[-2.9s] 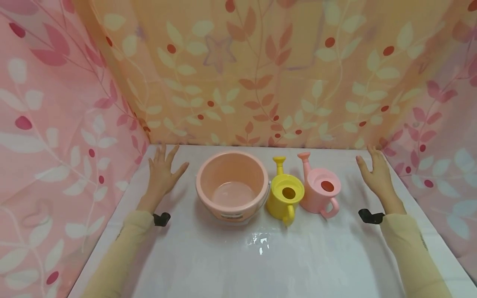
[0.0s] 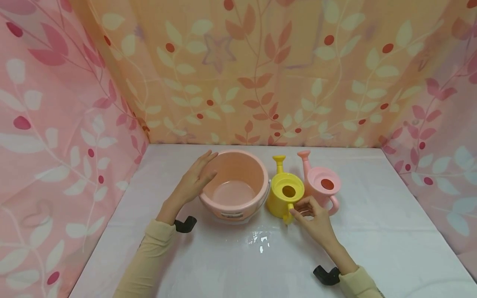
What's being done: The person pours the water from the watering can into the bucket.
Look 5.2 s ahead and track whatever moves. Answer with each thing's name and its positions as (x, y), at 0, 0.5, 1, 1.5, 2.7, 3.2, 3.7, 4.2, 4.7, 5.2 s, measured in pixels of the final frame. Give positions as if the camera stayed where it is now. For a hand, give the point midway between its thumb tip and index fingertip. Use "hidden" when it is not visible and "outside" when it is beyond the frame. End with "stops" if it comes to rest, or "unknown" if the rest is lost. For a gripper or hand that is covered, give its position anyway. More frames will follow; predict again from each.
yellow watering can: (286, 195) (286, 195) (286, 193) (286, 193) (287, 193) (295, 186) (297, 183) (300, 180) (296, 189) (294, 194)
right hand: (294, 210) (288, 215) (291, 213) (293, 212) (301, 211) (308, 205) (313, 201) (320, 200) (317, 205) (318, 207)

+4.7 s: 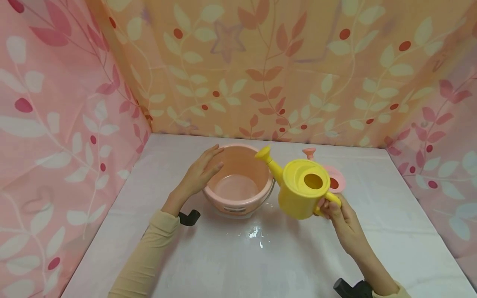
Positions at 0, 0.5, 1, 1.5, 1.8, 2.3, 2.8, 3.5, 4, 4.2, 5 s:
right hand: (325, 205) (325, 206) (329, 204) (329, 201) (328, 201) (328, 199) (327, 200) (330, 199) (332, 194) (333, 193) (333, 189)

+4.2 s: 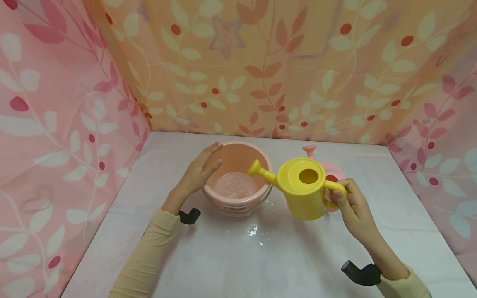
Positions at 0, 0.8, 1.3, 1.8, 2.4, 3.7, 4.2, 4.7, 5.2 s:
right hand: (332, 192) (333, 187) (331, 184) (330, 182) (329, 181) (327, 179) stops

